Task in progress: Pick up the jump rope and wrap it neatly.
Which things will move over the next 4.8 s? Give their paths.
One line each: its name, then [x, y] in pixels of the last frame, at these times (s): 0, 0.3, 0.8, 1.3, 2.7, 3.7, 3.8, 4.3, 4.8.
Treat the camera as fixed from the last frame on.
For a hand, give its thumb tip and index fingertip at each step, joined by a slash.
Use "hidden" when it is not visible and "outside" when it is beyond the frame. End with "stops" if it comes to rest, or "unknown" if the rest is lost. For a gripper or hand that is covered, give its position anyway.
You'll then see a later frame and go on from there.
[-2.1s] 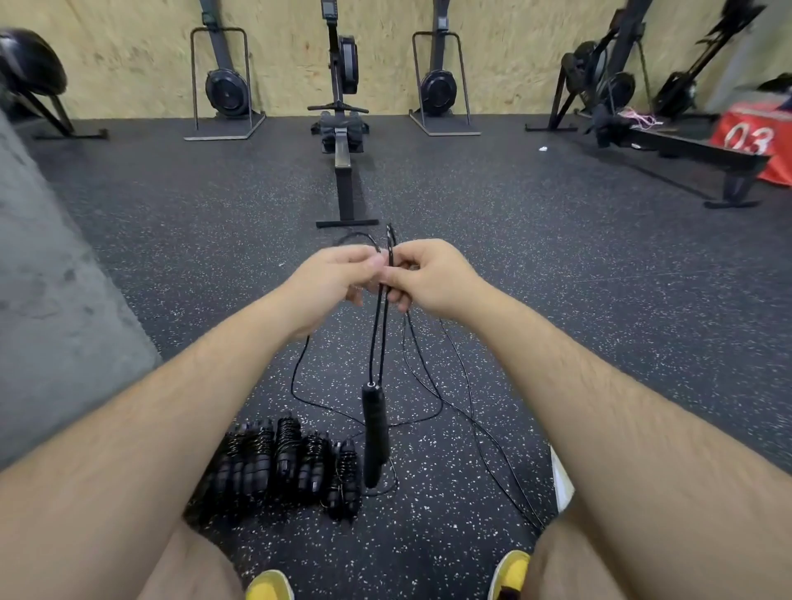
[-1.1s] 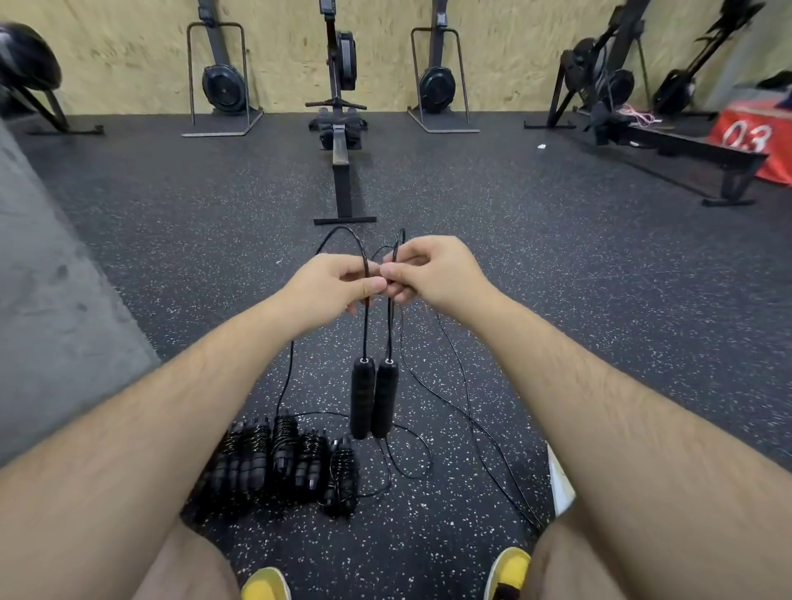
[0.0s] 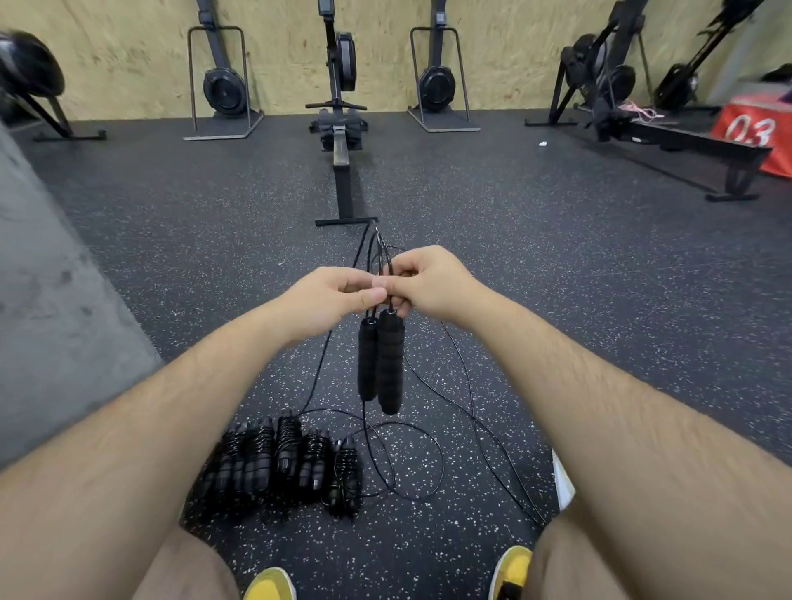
black jump rope with foam handles: [381, 359] [386, 351] [377, 352] [393, 327] [354, 291] [337, 246] [326, 247] [312, 275] [332, 288]
left hand: [382, 293]/[390, 295] [386, 293]/[388, 300] [390, 284]/[388, 292] [381, 245]/[383, 256] [327, 309]/[322, 285] [333, 266]/[319, 235] [318, 269]/[308, 237] [295, 296]/[282, 263] [351, 326]/[313, 268]
right hand: [377, 283]/[390, 296] [383, 270]/[391, 282] [398, 270]/[392, 288] [359, 316]/[366, 316] [381, 312]/[375, 270] [245, 346]/[234, 349] [253, 346]/[252, 354] [368, 287]/[366, 286] [353, 270]/[373, 293]

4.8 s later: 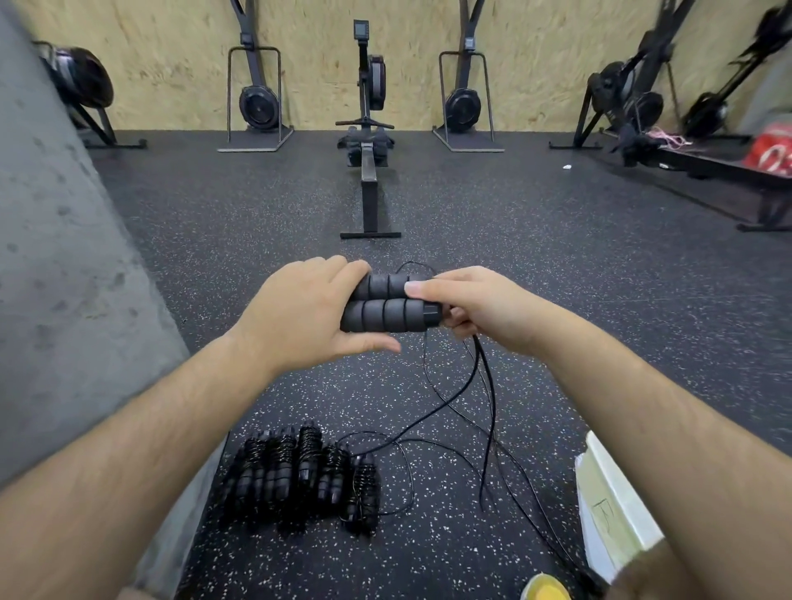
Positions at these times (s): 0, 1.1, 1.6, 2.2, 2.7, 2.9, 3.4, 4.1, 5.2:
black jump rope with foam handles: [381, 304] [388, 301] [379, 306] [398, 329] [391, 272] [381, 271] [373, 300] [400, 307] [368, 282]
left hand: [400, 343]/[361, 283] [395, 330]/[358, 281] [394, 334]/[369, 292] [413, 356]/[398, 306] [410, 303]/[378, 266] [398, 299]/[364, 264] [383, 326]/[352, 286] [415, 339]/[395, 292] [384, 313]/[356, 267]
right hand: [404, 288]/[420, 311] [410, 303]/[423, 308] [424, 289]/[433, 295] [443, 268]/[440, 276] [406, 305]/[395, 321] [404, 297]/[396, 322] [414, 291]/[424, 297] [431, 313]/[422, 313] [395, 311]/[414, 336]

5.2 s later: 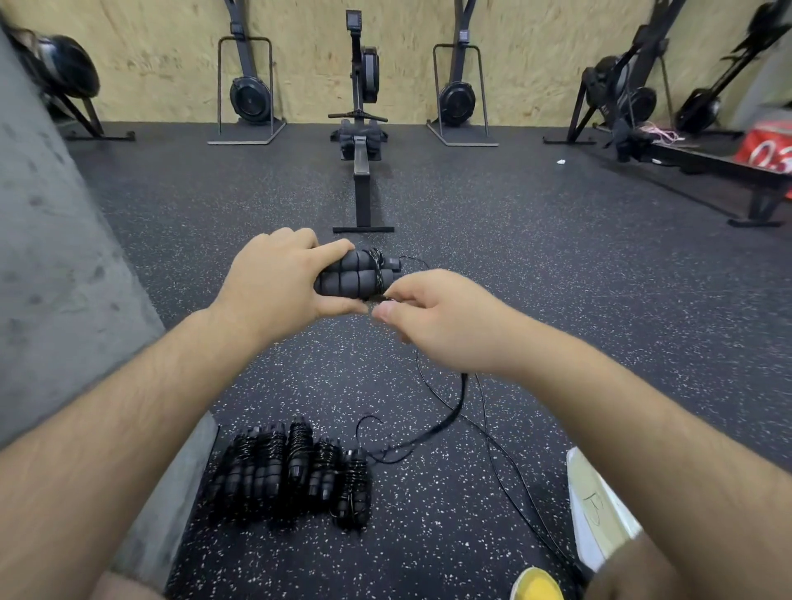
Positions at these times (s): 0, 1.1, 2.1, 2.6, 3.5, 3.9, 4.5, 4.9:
black jump rope with foam handles: [354, 275] [389, 276] [375, 316] [401, 327] [355, 287] [386, 334] [392, 289] [350, 283]
left hand: [371, 306]/[342, 260] [391, 308]/[380, 239] [363, 351]/[381, 288] [386, 367]/[398, 289] [344, 317]/[346, 255] [368, 369]/[386, 303] [384, 331]/[367, 270] [338, 320]/[324, 266]
right hand: [380, 304]/[400, 330] [402, 299]/[403, 319] [397, 288]/[403, 291] [424, 287]/[422, 294] [390, 312]/[400, 334] [411, 276]/[411, 284] [388, 324]/[384, 345] [374, 322]/[369, 351]

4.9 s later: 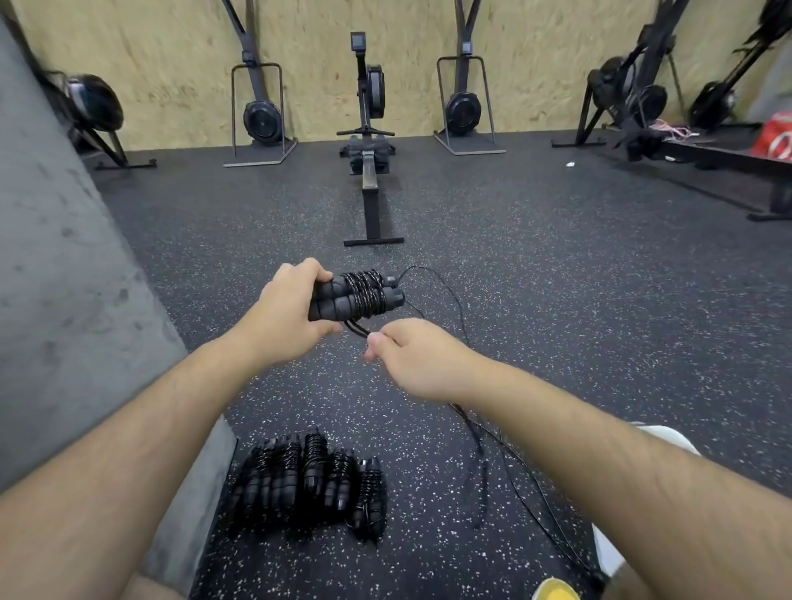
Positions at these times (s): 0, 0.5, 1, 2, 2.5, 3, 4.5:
black jump rope with foam handles: [353, 297] [379, 337] [427, 336] [366, 319] [417, 340] [390, 267] [354, 245]
left hand: [343, 332]/[329, 281] [364, 364]/[366, 315] [400, 383]/[403, 316] [345, 341]/[353, 298] [383, 370]/[392, 310] [383, 307]/[368, 252] [336, 240]/[350, 200]
right hand: [376, 333]/[373, 361] [393, 304]/[405, 317] [433, 318]/[434, 324] [384, 309]/[405, 320] [414, 279]/[413, 286] [385, 324]/[378, 339] [385, 243]/[375, 196]

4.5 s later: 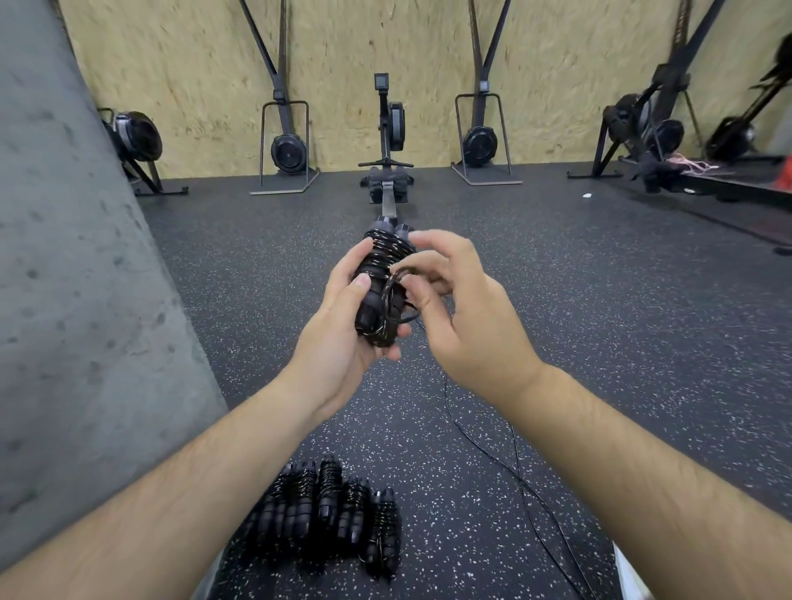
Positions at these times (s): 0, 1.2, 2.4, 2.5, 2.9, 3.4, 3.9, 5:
black jump rope with foam handles: [385, 282] [385, 274] [389, 279] [389, 278] [399, 278] [411, 275] [404, 274] [412, 267]
left hand: [368, 276]/[381, 239] [364, 272]/[378, 234] [368, 272]/[380, 234] [368, 270]/[381, 234] [378, 272]/[394, 235] [393, 268]/[401, 231] [386, 269]/[392, 232] [393, 264]/[401, 225]
right hand: [415, 281]/[407, 239] [420, 305]/[437, 323] [409, 308]/[407, 306] [409, 306]/[405, 295] [423, 301]/[413, 298] [433, 300]/[424, 298] [420, 309]/[419, 306] [420, 302]/[412, 291]

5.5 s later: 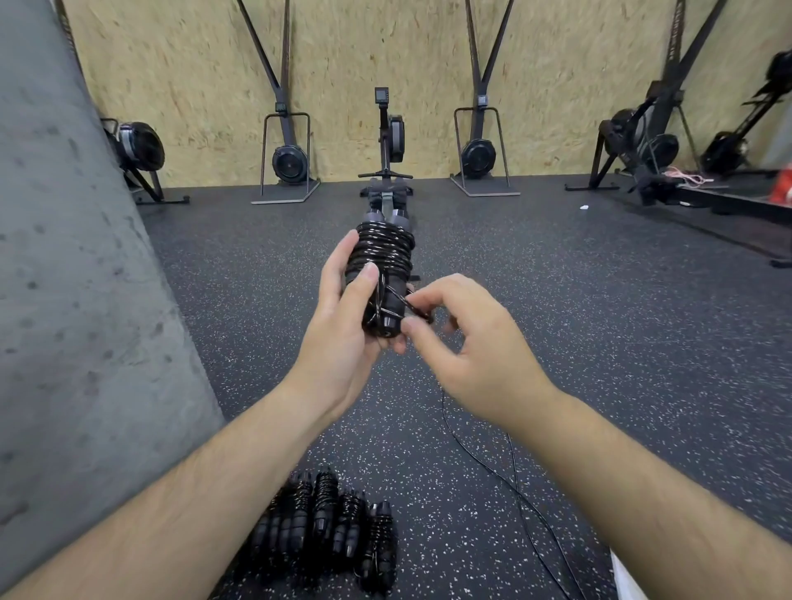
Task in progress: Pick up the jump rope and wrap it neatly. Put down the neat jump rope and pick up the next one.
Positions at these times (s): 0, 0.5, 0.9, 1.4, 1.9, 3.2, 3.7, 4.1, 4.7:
black jump rope with foam handles: [382, 272] [388, 279] [394, 282] [383, 288] [360, 316] [358, 515] [352, 523] stops
black jump rope: [515, 487] [515, 487] [515, 487] [515, 487] [515, 487] [515, 487] [515, 487] [515, 487] [581, 477]
left hand: [373, 267]/[365, 231] [395, 282]/[376, 242] [404, 287]/[381, 246] [389, 298]/[371, 257] [375, 368]/[353, 288] [353, 530]/[350, 514] [448, 508]/[453, 513] [555, 571]/[561, 577] [562, 577]/[563, 589]
right hand: [411, 322]/[411, 310] [402, 312]/[396, 306] [414, 310]/[405, 314] [397, 317]/[389, 317] [340, 326]/[373, 313] [366, 525]/[371, 517] [461, 507]/[455, 520] [565, 582]/[565, 581] [579, 597]/[579, 585]

